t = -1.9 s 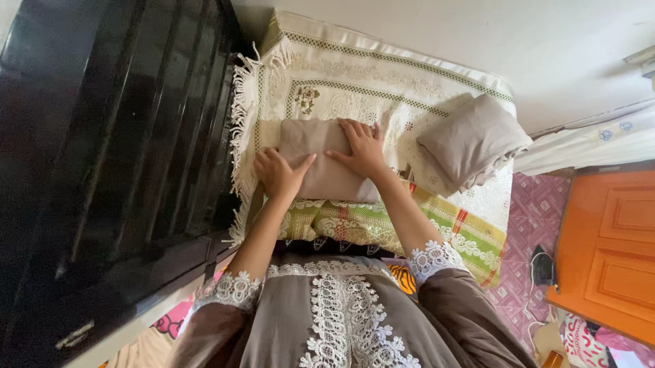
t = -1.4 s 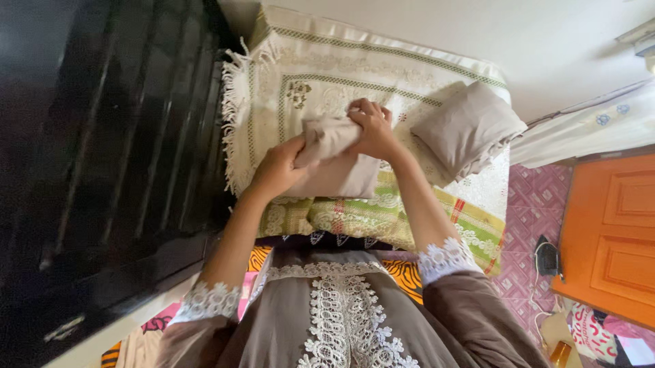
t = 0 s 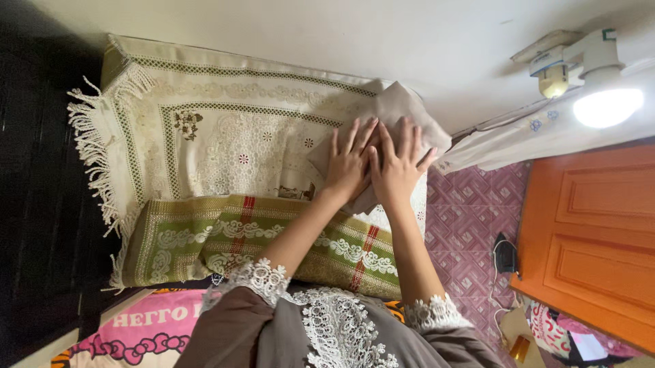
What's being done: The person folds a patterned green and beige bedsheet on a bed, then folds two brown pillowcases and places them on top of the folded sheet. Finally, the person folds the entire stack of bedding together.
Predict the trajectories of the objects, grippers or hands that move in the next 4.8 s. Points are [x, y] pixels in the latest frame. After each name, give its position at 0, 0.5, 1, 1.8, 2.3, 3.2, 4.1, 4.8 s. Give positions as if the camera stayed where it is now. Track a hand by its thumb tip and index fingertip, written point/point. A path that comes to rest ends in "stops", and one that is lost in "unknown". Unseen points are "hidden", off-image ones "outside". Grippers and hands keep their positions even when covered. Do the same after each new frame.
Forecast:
folded light brown cloth: [391, 138] [389, 148] [388, 149] [381, 166] [359, 154] [250, 167] [223, 178] hidden
green and cream patterned fringed sheet: [271, 169] [271, 169] [271, 169] [269, 165] [275, 184] [269, 207] [269, 198] [281, 172]
left hand: [378, 158]/[381, 126] [381, 176]/[371, 131] [369, 150]/[342, 154] [235, 213]/[205, 203] [212, 245]/[202, 237] [151, 312]/[148, 319] [123, 267]/[102, 268] [138, 125]/[118, 129]
right hand: [376, 149]/[391, 125] [391, 151]/[432, 146] [401, 160]/[399, 169] [400, 179]/[394, 172] [372, 175]/[359, 172] [246, 195]/[235, 202] [422, 249]/[427, 252] [483, 140]/[488, 157]

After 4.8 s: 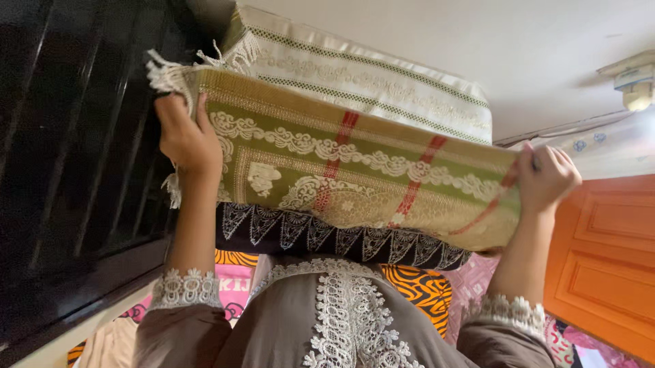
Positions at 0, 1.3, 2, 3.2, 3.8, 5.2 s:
green and cream patterned fringed sheet: [348, 153] [336, 149] [337, 151] [344, 143] [346, 147] [334, 151]
left hand: [201, 94]/[183, 96] [277, 150]/[261, 119] [279, 154]/[263, 122] [275, 119]/[260, 102] [271, 110]/[257, 109] [274, 123]/[264, 126]
right hand: [527, 151]/[530, 168] [486, 240]/[469, 244] [495, 234]/[482, 226] [282, 129]/[295, 116] [292, 117]/[295, 121] [434, 140]/[447, 157]

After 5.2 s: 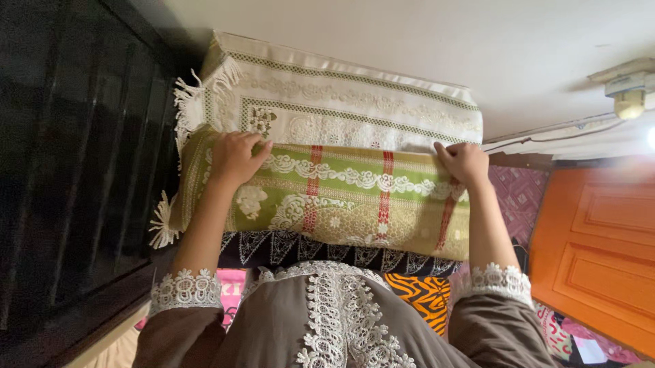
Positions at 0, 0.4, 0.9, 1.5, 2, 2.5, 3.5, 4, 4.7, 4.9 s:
green and cream patterned fringed sheet: [333, 164] [329, 164] [331, 164] [337, 158] [339, 150] [338, 149] [332, 167] [336, 183] [336, 182] [334, 178]
left hand: [272, 143]/[262, 145] [269, 141]/[259, 143] [271, 141]/[259, 138] [265, 164]/[242, 141] [268, 157]/[226, 125] [267, 153]/[227, 126] [268, 155]/[208, 125] [253, 149]/[198, 127] [210, 196]/[213, 172] [275, 162]/[269, 132]
right hand: [433, 148]/[447, 164] [413, 162]/[427, 146] [394, 199]/[407, 176] [395, 125]/[409, 110] [330, 82]/[343, 53] [340, 77]/[347, 58] [371, 92]/[372, 93] [358, 182]/[350, 179] [345, 204]/[334, 192] [343, 199]/[332, 188]

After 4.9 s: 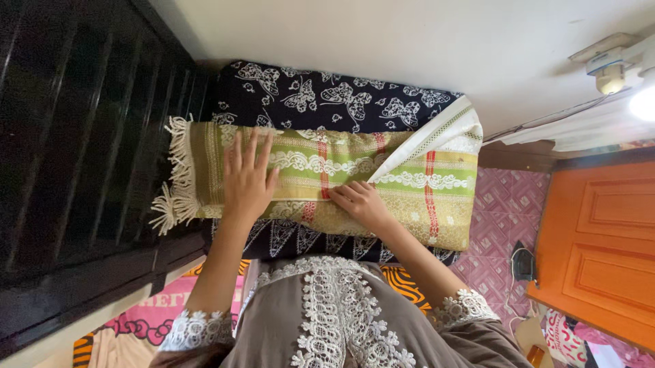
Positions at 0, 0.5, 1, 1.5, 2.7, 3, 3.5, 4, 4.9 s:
green and cream patterned fringed sheet: [333, 180] [327, 173] [332, 175] [335, 185] [335, 196] [336, 197] [342, 189] [332, 186] [335, 187]
left hand: [273, 166]/[267, 136] [268, 167]/[259, 138] [270, 170]/[259, 139] [280, 213]/[266, 153] [252, 225]/[237, 184] [246, 216]/[239, 190] [231, 219]/[236, 214] [264, 219]/[250, 200] [272, 205]/[275, 181]
right hand: [343, 201]/[331, 190] [439, 137]/[431, 131] [501, 155]/[503, 154] [489, 212]/[490, 207] [468, 253]/[469, 259] [486, 242]/[456, 244] [492, 214]/[511, 207] [455, 205]/[471, 191] [440, 217]/[443, 217]

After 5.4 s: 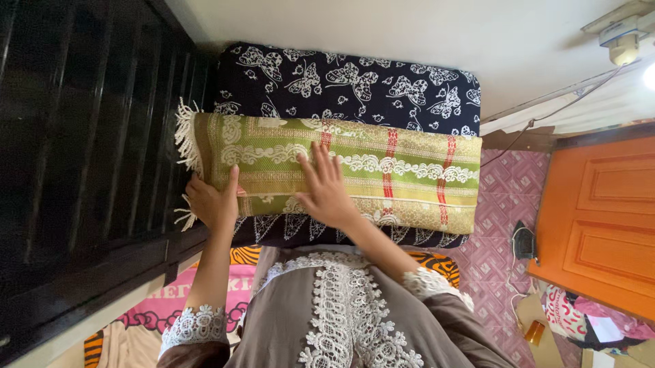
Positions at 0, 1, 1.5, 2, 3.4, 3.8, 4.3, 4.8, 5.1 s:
green and cream patterned fringed sheet: [336, 172] [342, 171] [382, 178] [381, 182] [415, 202] [462, 212] [477, 208] [551, 226] [580, 225]
left hand: [237, 171]/[195, 171] [262, 183]/[248, 155] [400, 211]/[392, 175] [377, 193]/[379, 165] [414, 221]/[395, 194] [446, 213]/[422, 191] [459, 222]/[443, 205] [531, 278]/[558, 233] [550, 286]/[561, 223]
right hand: [302, 188]/[309, 156] [319, 184]/[321, 156] [422, 183]/[409, 176] [400, 182]/[404, 181] [432, 200]/[424, 188] [482, 215]/[493, 193] [518, 211]/[492, 206] [536, 241]/[516, 222] [538, 238]/[529, 214]

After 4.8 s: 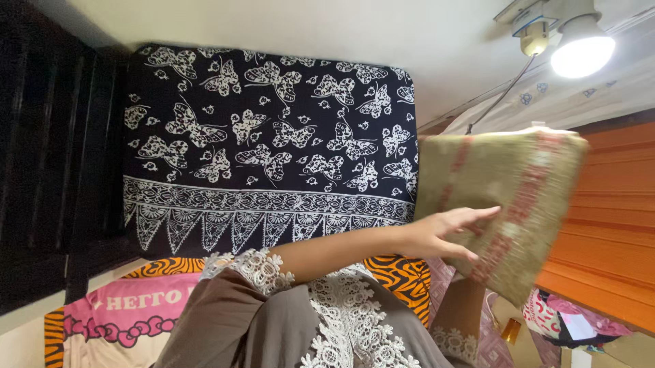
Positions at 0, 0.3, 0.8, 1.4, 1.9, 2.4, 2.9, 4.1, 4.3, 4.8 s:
green and cream patterned fringed sheet: [496, 204] [512, 198] [337, 163] [339, 167] [341, 168] [285, 171] [277, 174] stops
left hand: [472, 256]/[496, 209] [476, 260]/[483, 195] [271, 170]/[286, 161] [274, 177]/[264, 171] [273, 175]/[267, 170] [183, 176]/[183, 162] [191, 178]/[149, 143] [172, 190]/[180, 186] [186, 194]/[184, 185] [221, 191]/[192, 181]
right hand: [488, 221]/[471, 205] [482, 216]/[476, 193] [364, 166]/[381, 143] [369, 183]/[403, 184] [418, 169]/[415, 166] [411, 211]/[400, 197] [396, 182]/[410, 175] [241, 184]/[268, 161] [258, 187]/[276, 167] [280, 183]/[272, 157]

